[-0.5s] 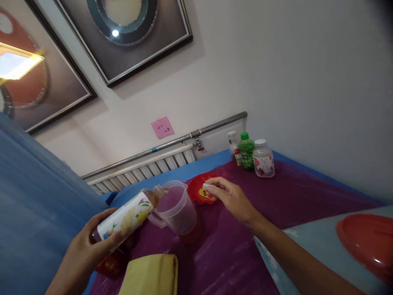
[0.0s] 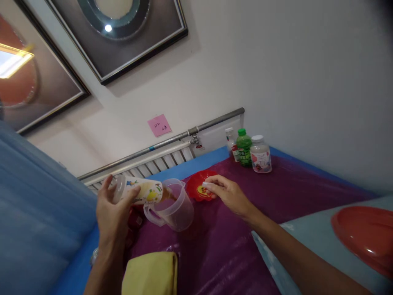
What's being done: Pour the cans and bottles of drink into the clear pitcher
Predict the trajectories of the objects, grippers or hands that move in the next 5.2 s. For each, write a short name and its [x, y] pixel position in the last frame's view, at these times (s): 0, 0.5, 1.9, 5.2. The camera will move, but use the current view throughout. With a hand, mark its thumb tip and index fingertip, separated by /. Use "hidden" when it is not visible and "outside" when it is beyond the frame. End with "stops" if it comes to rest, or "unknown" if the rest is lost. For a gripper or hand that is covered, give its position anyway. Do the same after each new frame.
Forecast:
bottle with white and yellow lemon label: [140, 191] [147, 187] [189, 261] [149, 192]
white cap of lemon-label bottle: [206, 185] [206, 186] [193, 218] [141, 183]
left hand: [135, 183]/[110, 175] [144, 181]/[120, 176] outside/[183, 248] unknown
right hand: [206, 184]/[205, 183] [206, 185]/[205, 184] [192, 224]/[185, 210] [254, 163]/[266, 154]

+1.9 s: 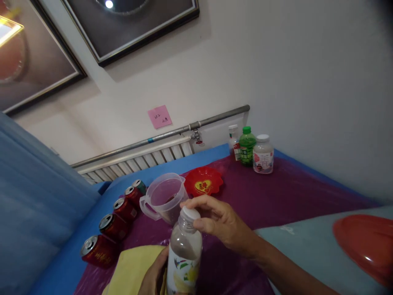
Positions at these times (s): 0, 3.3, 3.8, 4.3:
bottle with white and yellow lemon label: [185, 258] [147, 184] stops
bottle with white and pink fruit label: [263, 156] [264, 154] [256, 155] [244, 164]
white cap of lemon-label bottle: [190, 214] [139, 175] stops
white cap of pink-label bottle: [263, 138] [264, 137] [260, 134] [247, 144]
right hand: [193, 224]/[186, 209] [256, 163]/[269, 154] [247, 163]/[260, 154] [238, 174]/[247, 163]

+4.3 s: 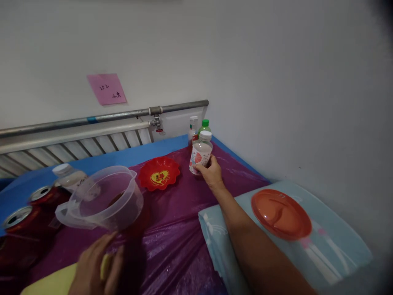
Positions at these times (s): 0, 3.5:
bottle with white and pink fruit label: [201, 154] outside
white cap of pink-label bottle: [206, 134] [142, 147]
left hand: [121, 251]/[117, 235] outside
right hand: [195, 163]/[203, 153] [140, 150]/[133, 141]

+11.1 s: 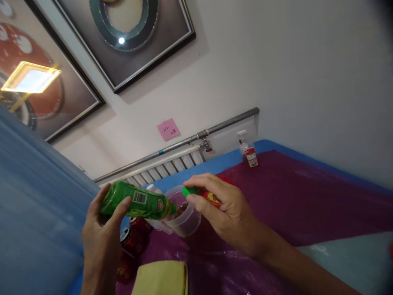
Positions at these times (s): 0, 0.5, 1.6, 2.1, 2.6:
green tea bottle: [138, 202] [137, 203] [141, 224] [159, 241] [181, 262]
green bottle cap: [189, 192] [188, 192] [192, 185] [179, 203] [174, 213]
left hand: [127, 193]/[111, 184] [125, 194]/[110, 185] [136, 241]/[128, 225] unknown
right hand: [191, 196]/[183, 189] [189, 196]/[182, 189] [193, 187]/[187, 184] [182, 201]/[175, 198] [178, 214]/[170, 209]

